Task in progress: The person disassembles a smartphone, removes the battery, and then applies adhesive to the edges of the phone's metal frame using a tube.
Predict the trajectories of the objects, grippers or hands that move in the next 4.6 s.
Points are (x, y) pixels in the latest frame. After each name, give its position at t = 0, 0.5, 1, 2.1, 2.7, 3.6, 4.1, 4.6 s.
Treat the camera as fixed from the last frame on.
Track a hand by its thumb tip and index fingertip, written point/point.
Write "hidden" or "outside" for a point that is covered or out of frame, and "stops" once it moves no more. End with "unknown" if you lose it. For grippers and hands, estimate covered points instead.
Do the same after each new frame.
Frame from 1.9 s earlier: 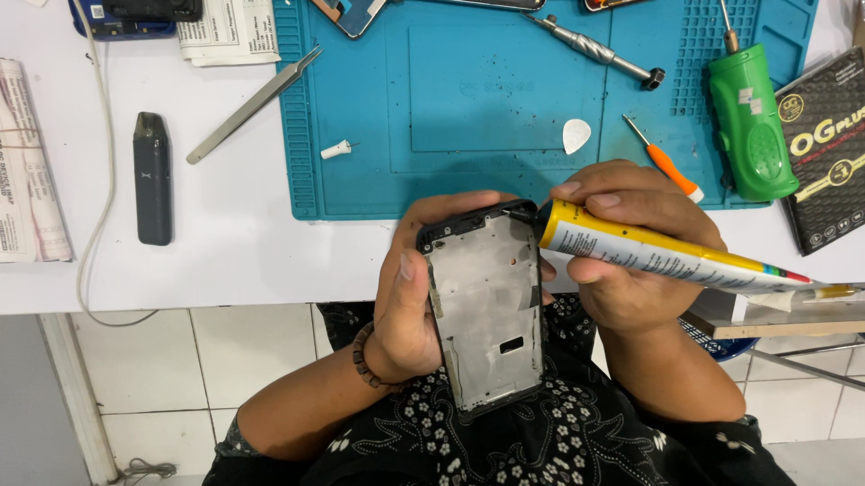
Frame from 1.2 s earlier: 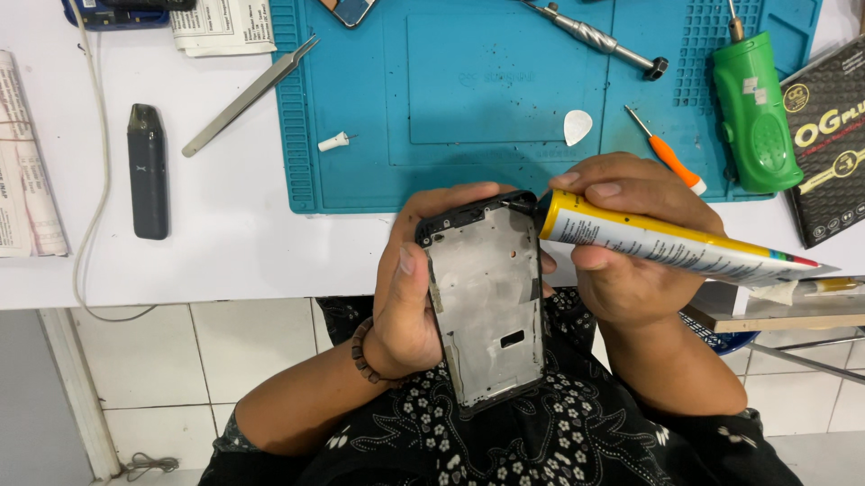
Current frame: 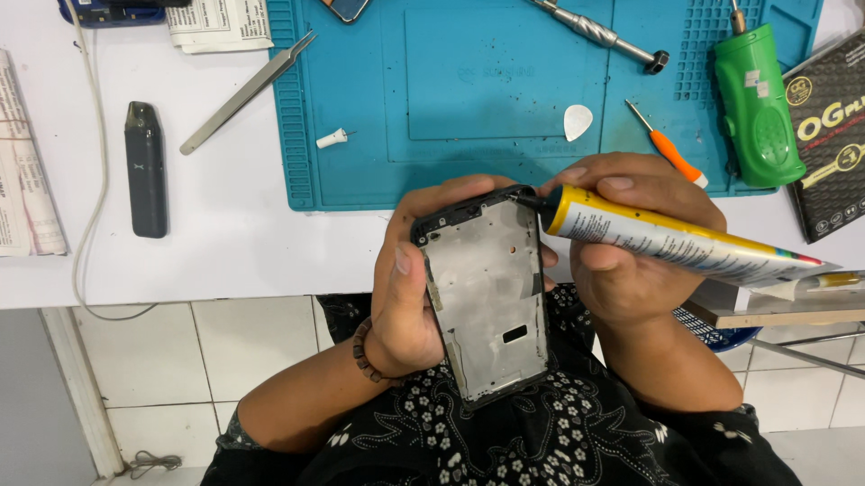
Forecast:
smartphone metal frame: (484, 294) (481, 292) (478, 283) (451, 188) (470, 189) (463, 176) stops
yellow and silver adhesive tube: (672, 240) (664, 237) (663, 222) (532, 159) (544, 169) (586, 183) (573, 180) (577, 183)
left hand: (416, 250)/(484, 192) (415, 245)/(481, 188) (409, 231)/(473, 176) (448, 167)/(437, 89) (460, 162)/(449, 91) (449, 155)/(449, 91) stops
right hand: (599, 260)/(606, 188) (590, 249)/(598, 185) (594, 220)/(597, 173) (494, 139)/(502, 110) (504, 151)/(511, 123) (524, 169)/(540, 138) (516, 166)/(532, 137) (520, 169)/(532, 144)

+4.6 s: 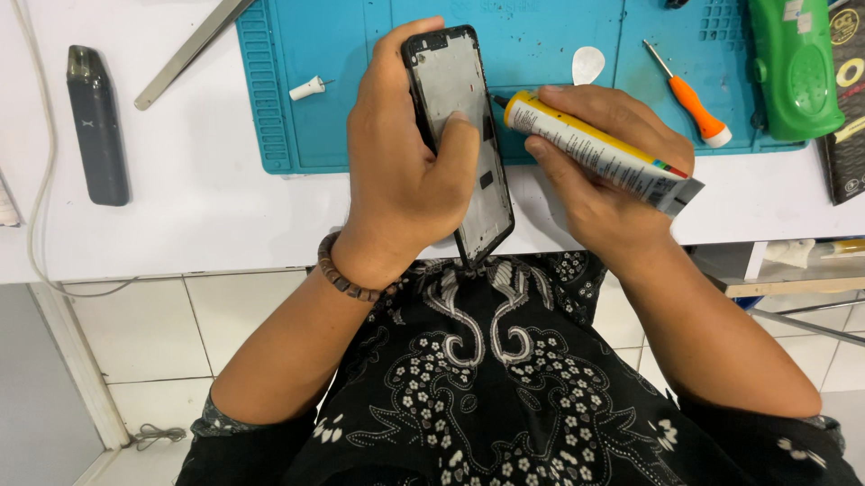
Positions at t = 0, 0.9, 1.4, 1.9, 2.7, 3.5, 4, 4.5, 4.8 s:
smartphone metal frame: (461, 142) (459, 142) (457, 134) (435, 129) (389, 110) (417, 179) (415, 190) (419, 186) (421, 181)
yellow and silver adhesive tube: (597, 149) (588, 186) (591, 219) (582, 246) (741, 197) (644, 145) (621, 157) (615, 179) (620, 201)
left hand: (447, 119)/(441, 33) (445, 118)/(441, 37) (439, 107)/(438, 32) (412, 106)/(414, 38) (371, 93)/(316, 15) (458, 227)/(285, 134) (460, 236)/(286, 151) (463, 228)/(295, 152) (465, 223)/(301, 153)
right hand: (528, 132)/(544, 100) (530, 163)/(540, 132) (537, 194)/(545, 164) (533, 227)/(533, 198) (657, 194)/(651, 143) (557, 133)/(575, 91) (541, 133)/(558, 104) (542, 150)/(559, 120) (548, 171)/(565, 143)

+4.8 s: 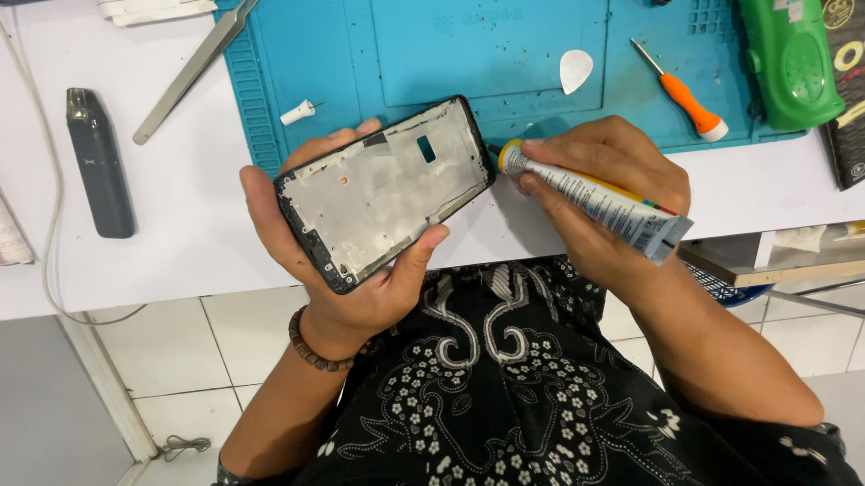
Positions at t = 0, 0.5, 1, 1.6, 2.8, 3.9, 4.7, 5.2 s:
smartphone metal frame: (385, 192) (393, 195) (391, 166) (421, 199) (399, 197) (415, 198) (404, 175) (384, 157)
yellow and silver adhesive tube: (592, 198) (604, 217) (711, 179) (710, 184) (526, 144) (533, 169) (546, 222) (542, 248)
left hand: (438, 229)/(258, 173) (441, 235)/(265, 200) (384, 241)/(262, 127) (399, 213)/(406, 179) (400, 205)/(324, 102) (415, 206)/(357, 110) (404, 182)/(340, 86) (379, 167)/(320, 75)
right hand: (520, 173)/(533, 144) (526, 195)/(536, 167) (620, 167)/(659, 124) (617, 180)/(666, 131) (453, 131)/(464, 96) (467, 140)/(476, 122) (482, 190)/(491, 170) (486, 217)/(495, 202)

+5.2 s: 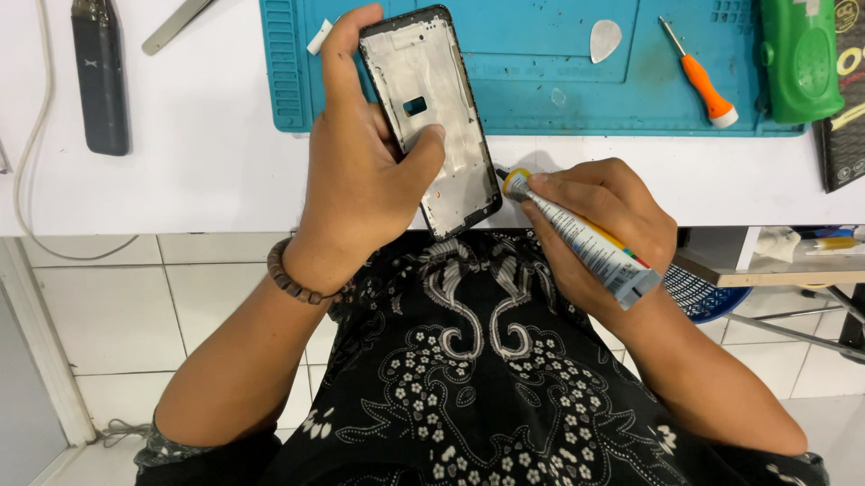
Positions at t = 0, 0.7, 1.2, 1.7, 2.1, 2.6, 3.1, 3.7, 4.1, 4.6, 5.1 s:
smartphone metal frame: (431, 121) (424, 116) (424, 48) (459, 51) (467, 58) (461, 62) (452, 58) (440, 109) (431, 110) (452, 119) (484, 124)
yellow and silver adhesive tube: (581, 236) (649, 222) (700, 157) (677, 152) (678, 161) (687, 170) (755, 200) (814, 135) (803, 147) (763, 162) (712, 74)
left hand: (424, 131)/(381, 20) (421, 123)/(370, 14) (418, 42)/outside (447, 46)/outside (453, 52)/outside (449, 57)/outside (441, 46)/outside (413, 94)/(513, 25) (428, 118)/(496, 24) (485, 186)/(515, 10) (434, 191)/(373, 81)
right hand: (526, 199)/(541, 184) (576, 217)/(572, 197) (614, 161)/(640, 120) (591, 147)/(653, 110) (589, 151)/(654, 121) (605, 144)/(609, 174) (687, 166)/(743, 149) (747, 120)/(801, 91) (738, 137)/(770, 104) (720, 148)/(743, 114) (611, 89)/(648, 34)

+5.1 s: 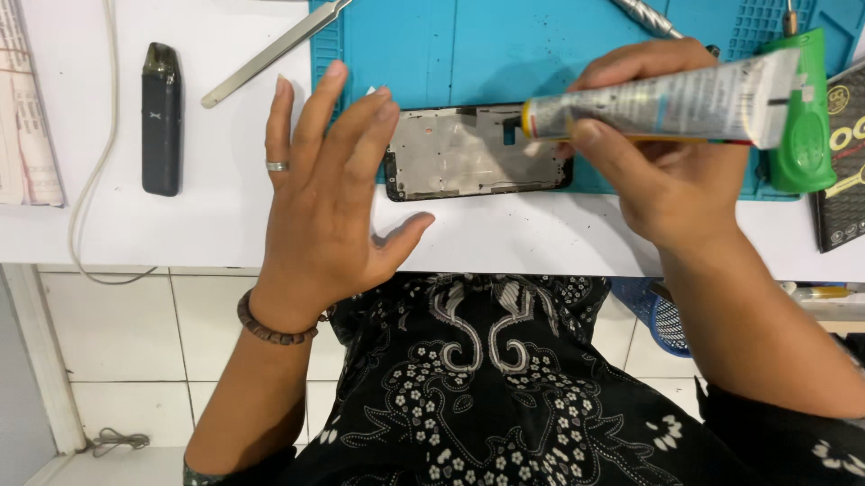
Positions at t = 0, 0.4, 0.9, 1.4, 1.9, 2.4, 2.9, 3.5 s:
yellow and silver adhesive tube: (658, 107) (553, 80) (544, 77) (594, 77) (637, 74) (702, 92) (532, 155) (604, 154)
left hand: (441, 204)/(393, 112) (451, 192)/(416, 103) (442, 191)/(399, 102) (447, 188)/(406, 99) (443, 188)/(394, 94) (436, 186)/(384, 92) (445, 180)/(393, 86) (441, 185)/(384, 86)
right hand: (582, 120)/(607, 78) (489, 98)/(505, 65) (490, 93)/(499, 70) (535, 90)/(553, 70) (579, 86)/(596, 70) (634, 91)/(659, 72) (484, 170)/(489, 145) (548, 166)/(556, 146)

